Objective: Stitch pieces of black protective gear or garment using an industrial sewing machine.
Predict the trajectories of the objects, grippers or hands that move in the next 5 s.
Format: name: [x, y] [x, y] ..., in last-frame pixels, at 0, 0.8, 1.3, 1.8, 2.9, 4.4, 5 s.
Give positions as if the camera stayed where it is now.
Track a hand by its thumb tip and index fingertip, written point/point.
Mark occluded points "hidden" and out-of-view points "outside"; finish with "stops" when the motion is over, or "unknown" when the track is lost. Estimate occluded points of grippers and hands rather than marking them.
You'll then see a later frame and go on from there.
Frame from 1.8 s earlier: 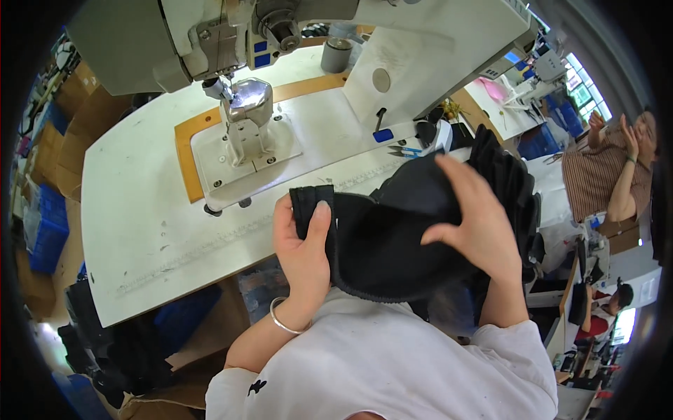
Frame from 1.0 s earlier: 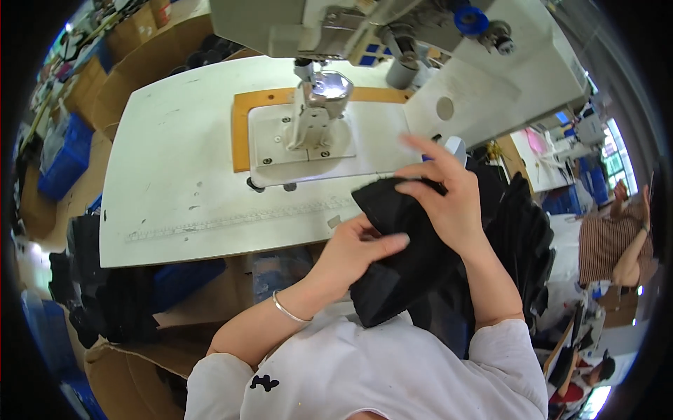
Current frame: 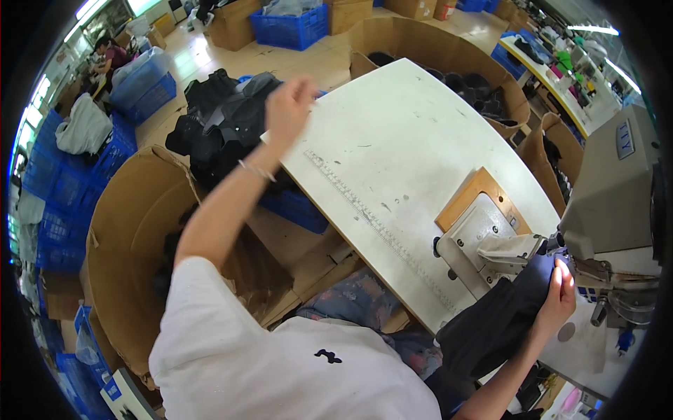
black padded fabric lining piece: [494, 320] [490, 304] [489, 321] [499, 319] [500, 318] [501, 315] [502, 313]
black molded armor panel: [240, 113] [236, 51] [435, 265] [451, 256] stops
left hand: [314, 90]/[316, 86] [238, 19]/[234, 7] [501, 193]/[481, 189] [508, 182]/[498, 182] [503, 193]/[489, 194] [506, 192]/[495, 191] [501, 191]/[489, 191]
right hand: [558, 271]/[558, 261] [547, 265]/[549, 254] [532, 270]/[539, 264] [534, 271]/[543, 266] stops

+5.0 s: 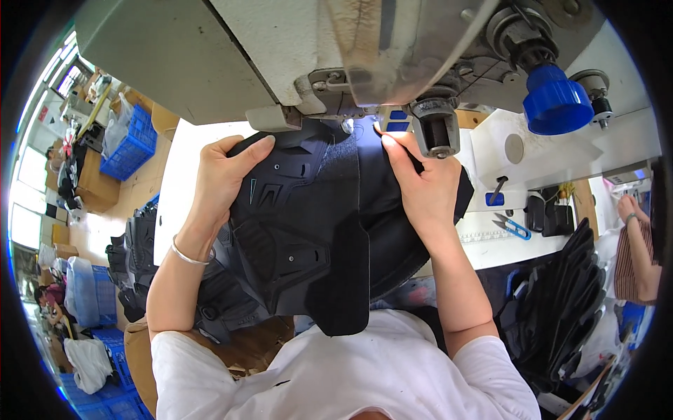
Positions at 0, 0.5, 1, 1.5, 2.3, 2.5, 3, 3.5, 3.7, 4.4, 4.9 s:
black padded fabric lining piece: [394, 223] [396, 222] [399, 215] [394, 220] [410, 212] [410, 208] [409, 205] [408, 196] [409, 190] [412, 182] [413, 176]
black molded armor panel: [286, 231] [287, 231] [287, 233] [268, 233] [286, 233] [288, 230] [285, 228] [282, 225] [283, 220] [280, 212] [276, 205]
left hand: [268, 139]/[269, 147] [270, 139]/[266, 155] [273, 139]/[272, 154] [273, 125]/[279, 142] [278, 136]/[280, 149] [277, 132]/[280, 146] [279, 127]/[282, 137] [283, 127]/[285, 140] [284, 121]/[286, 134] [282, 114]/[286, 124] [279, 109]/[281, 118]
right hand: [389, 146]/[390, 134] [392, 147]/[395, 139] [397, 140]/[393, 129] [397, 141]/[392, 128] [404, 137]/[403, 127] [397, 132]/[410, 129] [395, 134]/[404, 122] [393, 128]/[404, 118] [401, 124]/[416, 123] [417, 129]/[426, 131] [422, 125]/[421, 119]

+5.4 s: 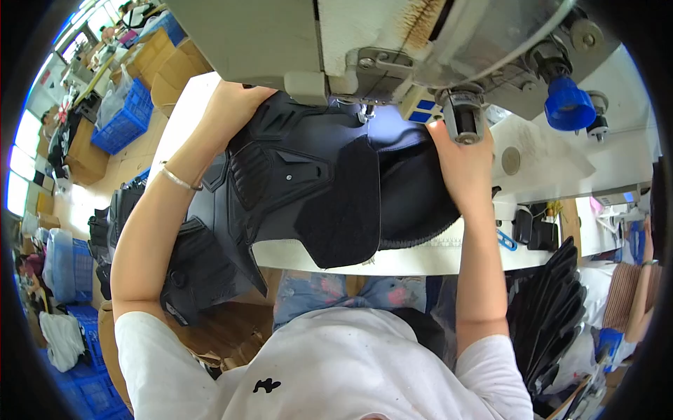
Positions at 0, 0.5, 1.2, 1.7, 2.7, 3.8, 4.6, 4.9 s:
black padded fabric lining piece: [410, 173] [415, 172] [430, 177] [425, 182] [426, 182] [437, 174] [423, 171] [427, 173]
black molded armor panel: [271, 178] [270, 166] [278, 169] [270, 172] [270, 168] [269, 173] [271, 147] [276, 154]
left hand: [265, 84]/[261, 76] [319, 222]/[313, 203] [404, 228]/[381, 170] [391, 200]/[385, 177] [339, 211]/[349, 193] [355, 200]/[361, 186] [342, 168]/[343, 150] [344, 199]/[355, 182]
right hand: [434, 125]/[439, 119] [404, 221]/[403, 219] [418, 209]/[447, 188] [414, 211]/[421, 186] [386, 211]/[398, 198] [402, 200]/[417, 182] [391, 187]/[407, 175] [387, 191]/[399, 178]

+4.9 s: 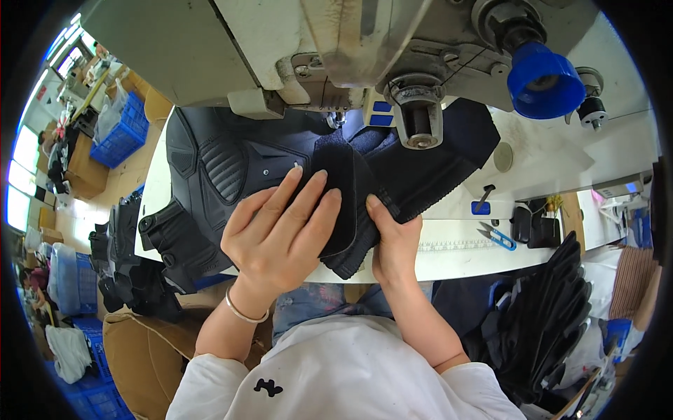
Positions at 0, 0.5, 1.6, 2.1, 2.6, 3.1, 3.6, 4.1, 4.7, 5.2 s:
black padded fabric lining piece: [410, 176] [407, 171] [399, 175] [409, 172] [409, 167] [400, 170] [395, 177] [392, 172] [392, 173] [350, 221]
black molded armor panel: [242, 173] [237, 183] [233, 174] [239, 174] [238, 179] [233, 169] [233, 144] [234, 138] [245, 147] [220, 169]
left hand: [315, 214]/[326, 195] [327, 213]/[334, 197] [307, 192]/[303, 171] [317, 214]/[327, 197] [330, 213]/[336, 196] [322, 206]/[330, 191] [300, 195]/[313, 178] [299, 187]/[312, 173] [296, 260]/[282, 221] [240, 210]/[238, 187]
right hand: [367, 199]/[381, 183] [368, 193]/[382, 180] [364, 194]/[377, 180] [365, 197]/[379, 180] [370, 196]/[383, 176] [368, 193]/[379, 172] [352, 192]/[369, 173] [351, 188]/[374, 167] [352, 191]/[373, 170] [310, 259]/[330, 231]

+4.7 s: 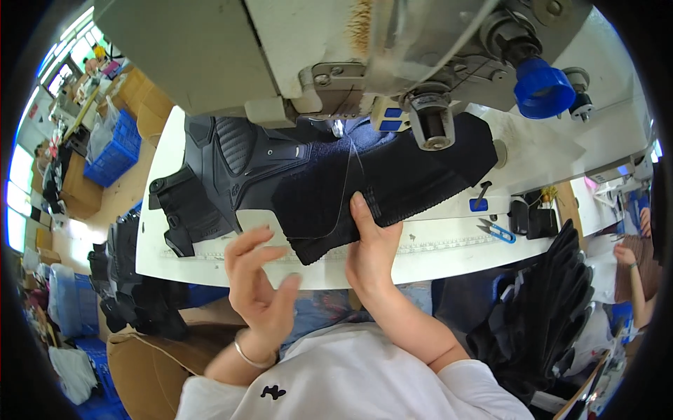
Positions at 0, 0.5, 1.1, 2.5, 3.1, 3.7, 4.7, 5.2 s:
black padded fabric lining piece: [394, 178] [356, 227] [300, 290] [138, 372] hidden hidden hidden hidden
black molded armor panel: [250, 160] [225, 182] [181, 262] [117, 391] hidden hidden hidden hidden
left hand: [309, 267]/[293, 229] [249, 221]/[245, 200] [186, 319]/[176, 289] [109, 413]/[113, 409] [138, 356]/[137, 357] [192, 165]/[184, 170] [232, 177]/[230, 187] [226, 219]/[230, 228]
right hand: [358, 197]/[375, 176] [318, 267]/[335, 239] [334, 278]/[337, 215] [271, 343]/[235, 333] [349, 314]/[335, 303] [379, 316]/[370, 302] [562, 310]/[583, 295] [565, 326]/[585, 302]

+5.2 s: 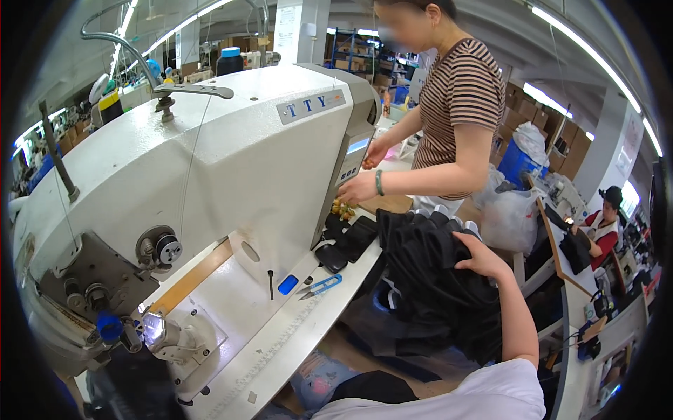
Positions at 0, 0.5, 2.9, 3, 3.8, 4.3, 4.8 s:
black molded armor panel: [135, 388] [147, 393] [144, 406] stops
black padded fabric lining piece: [473, 257] [503, 241] [340, 354] [347, 349] [329, 379] [322, 398] [243, 383]
left hand: outside outside [337, 369]/[321, 357] [327, 361]/[299, 349] [287, 342]/[257, 326] [262, 364]/[229, 350] [175, 357]/[190, 362]
right hand: [457, 266]/[453, 235] [517, 224]/[509, 211] [370, 347]/[355, 318] [371, 340]/[359, 312] [302, 314]/[277, 281] [277, 348]/[269, 326] [192, 339]/[187, 312]

